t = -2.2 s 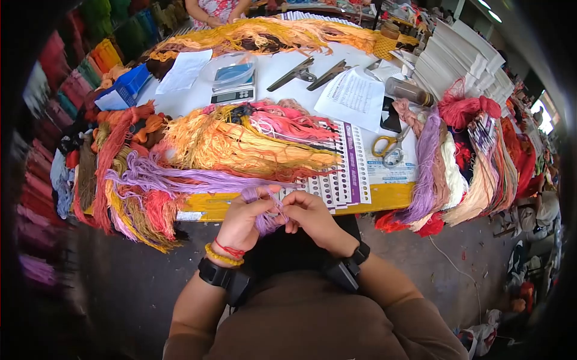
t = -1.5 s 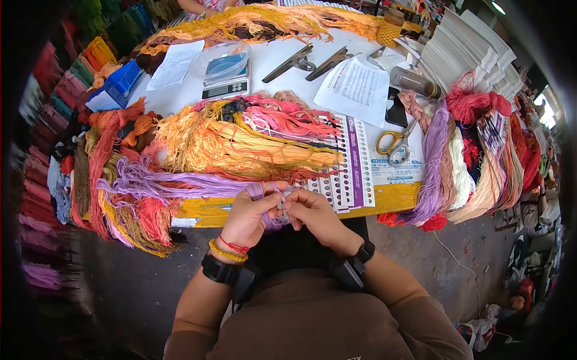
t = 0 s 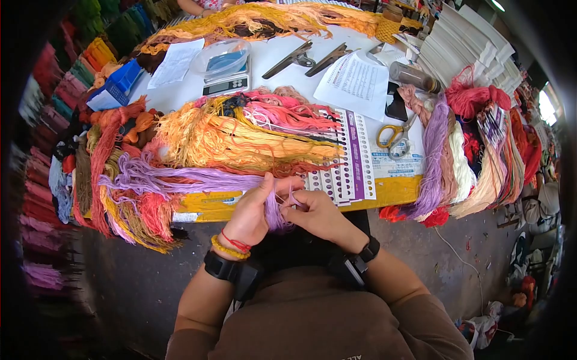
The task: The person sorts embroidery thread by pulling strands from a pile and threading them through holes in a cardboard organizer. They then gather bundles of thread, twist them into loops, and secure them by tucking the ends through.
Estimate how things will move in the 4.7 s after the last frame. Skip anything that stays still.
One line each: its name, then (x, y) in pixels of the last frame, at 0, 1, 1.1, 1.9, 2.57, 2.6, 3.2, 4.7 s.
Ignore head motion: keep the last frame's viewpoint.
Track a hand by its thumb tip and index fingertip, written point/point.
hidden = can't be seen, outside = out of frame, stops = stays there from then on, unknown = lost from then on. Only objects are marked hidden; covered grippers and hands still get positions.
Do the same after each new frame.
bundle of lavender embroidery thread: (276, 212) (273, 213) (273, 213) (206, 233) (286, 217) (288, 215) (299, 193) (274, 212)
lavender thread strands: hidden hidden hidden (410, 185) (317, 173) (314, 173) hidden (310, 181)
left hand: (265, 172)/(297, 181) (273, 183)/(290, 180) (275, 188)/(287, 180) (120, 228)/(122, 235) (298, 177)/(308, 182) (302, 175)/(310, 181) (309, 176)/(315, 174) (294, 178)/(296, 181)
right hand: (284, 214)/(286, 214) (287, 207)/(288, 208) (290, 204)/(290, 206) (488, 163)/(485, 164) (324, 176)/(325, 177) (320, 177)/(321, 177) (322, 181)/(323, 172) (326, 189)/(329, 183)

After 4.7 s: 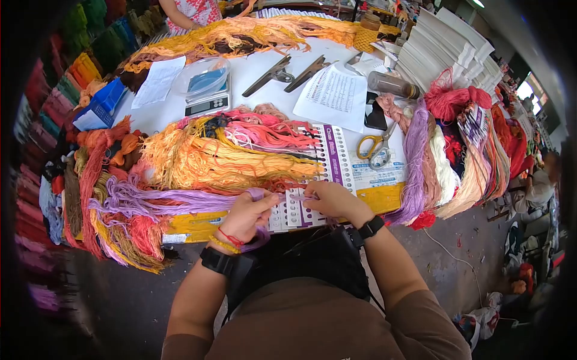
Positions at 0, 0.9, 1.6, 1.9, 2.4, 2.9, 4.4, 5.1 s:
bundle of lavender embroidery thread: (260, 230) (235, 245) (215, 242) (254, 231) (253, 233) (251, 233) (256, 235) (250, 242)
lavender thread strands: (292, 198) (263, 208) (196, 205) hidden hidden hidden hidden hidden
left hand: (276, 196)/(279, 199) (214, 208)/(214, 220) (202, 208)/(226, 208) (244, 199)/(270, 202) (244, 200)/(273, 203) (247, 203)/(266, 202) (248, 205)/(278, 208) (230, 228)/(244, 236)
right hand: (308, 205)/(311, 198) (303, 193)/(307, 193) (256, 223)/(258, 219) (266, 217)/(264, 217) (262, 230)/(262, 228) (269, 222)/(268, 223) (264, 237)/(266, 233) (308, 195)/(310, 199)

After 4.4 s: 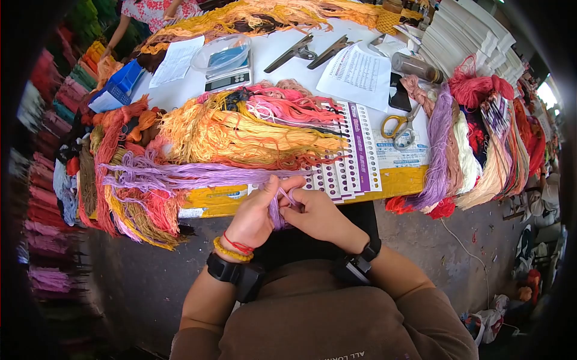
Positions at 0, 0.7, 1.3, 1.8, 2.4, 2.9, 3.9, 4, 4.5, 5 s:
bundle of lavender embroidery thread: (276, 209) (270, 215) (194, 259) (292, 207) (311, 189) (315, 192) (283, 200) (283, 202) (284, 203) (304, 188)
lavender thread strands: hidden (314, 185) (450, 199) (410, 176) (414, 177) (418, 179) (323, 168) (324, 169) (321, 168) (335, 160)
white and purple perforated organizer cards: (353, 153) (353, 153) (353, 153) (353, 153) (373, 137) (383, 141) (352, 143) stops
left hand: (270, 176)/(300, 181) (249, 200)/(264, 208) (105, 260)/(111, 261) (301, 169)/(309, 179) (328, 164)/(330, 163) (330, 166)/(334, 162) (304, 169)/(301, 170) (305, 169)/(303, 171) (301, 167)/(298, 170) (312, 157)/(328, 161)
right hand: (285, 211)/(287, 208) (333, 166)/(335, 170) (539, 175)/(535, 170) (341, 165)/(342, 165) (337, 168)/(336, 162) (334, 172)/(336, 159) (338, 177)/(343, 169) (338, 178)/(342, 170) (338, 178)/(343, 170) (344, 159)/(345, 161)

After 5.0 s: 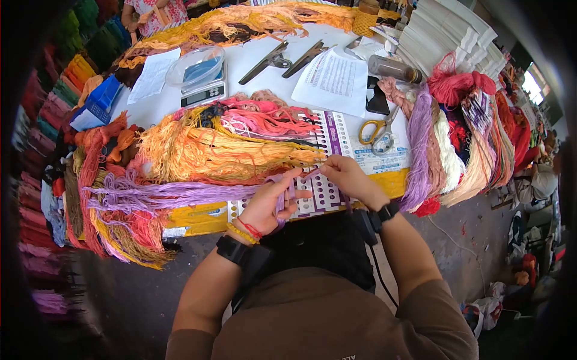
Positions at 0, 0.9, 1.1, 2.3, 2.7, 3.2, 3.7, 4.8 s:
bundle of lavender embroidery thread: (281, 203) (165, 223) (155, 233) (253, 218) (257, 220) (250, 219) (249, 221) (218, 248)
lavender thread strands: (311, 174) (225, 188) (211, 191) (199, 194) hidden hidden hidden hidden
left hand: (287, 172)/(304, 175) (113, 175)/(118, 185) (95, 167)/(110, 164) (239, 191)/(271, 190) (243, 193)/(270, 192) (255, 206)/(261, 196) (232, 191)/(263, 190) (144, 219)/(154, 229)
right hand: (321, 170)/(322, 172) (306, 187)/(309, 176) (304, 182)/(314, 169) (262, 213)/(261, 212) (262, 216)/(259, 215) (267, 212)/(268, 213) (267, 204)/(260, 204) (395, 164)/(397, 173)

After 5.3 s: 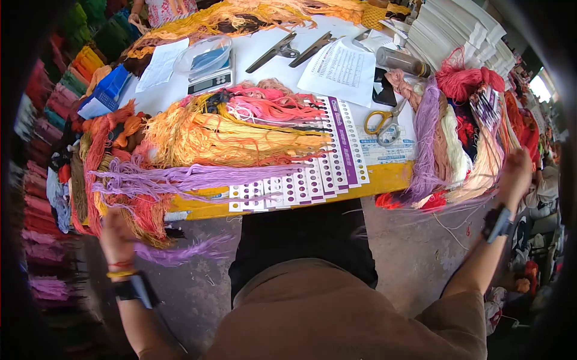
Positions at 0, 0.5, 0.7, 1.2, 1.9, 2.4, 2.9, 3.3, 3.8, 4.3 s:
bundle of lavender embroidery thread: (179, 252) (298, 200) (301, 197) (302, 154) (278, 197) (288, 192) (295, 202) (278, 207) (154, 211) (265, 198)
lavender thread strands: (446, 209) (401, 170) (399, 168) (401, 170) (308, 162) (325, 162) (331, 178) (298, 168) (214, 171) (203, 172)
white and purple perforated organizer cards: (339, 151) (339, 151) (337, 139) (335, 135) (332, 143) (334, 141) (334, 140) (335, 143) (333, 144) (333, 150)
left hand: (112, 209)/(115, 212) (313, 153)/(321, 166) (318, 154)/(322, 163) (325, 158)/(328, 157) (292, 162)/(291, 161) (306, 152)/(317, 159) (308, 156)/(317, 162) (266, 162)/(269, 173) (92, 159)/(99, 157) (253, 165)/(280, 169)
right hand: (524, 153)/(518, 149) (331, 162)/(333, 163) (330, 159)/(333, 161) (331, 162)/(337, 156) (337, 171)/(337, 165) (334, 169)/(339, 165) (330, 156)/(329, 155) (330, 161)/(324, 157) (318, 168)/(325, 157) (267, 186)/(266, 188)

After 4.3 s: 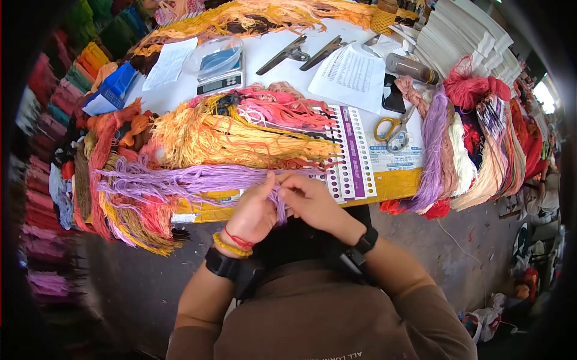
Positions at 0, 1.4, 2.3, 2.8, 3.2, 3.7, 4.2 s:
left hand: (268, 170)/(293, 175) (275, 197)/(276, 175) (275, 198)/(278, 180) (276, 198)/(276, 177) (278, 197)/(277, 174) (264, 190)/(277, 178) (261, 179)/(287, 179)
right hand: (280, 192)/(279, 193) (282, 206)/(285, 208) (278, 204)/(278, 206) (282, 202)/(283, 203) (285, 200)/(288, 203) (299, 193)/(292, 193) (283, 190)/(283, 191)

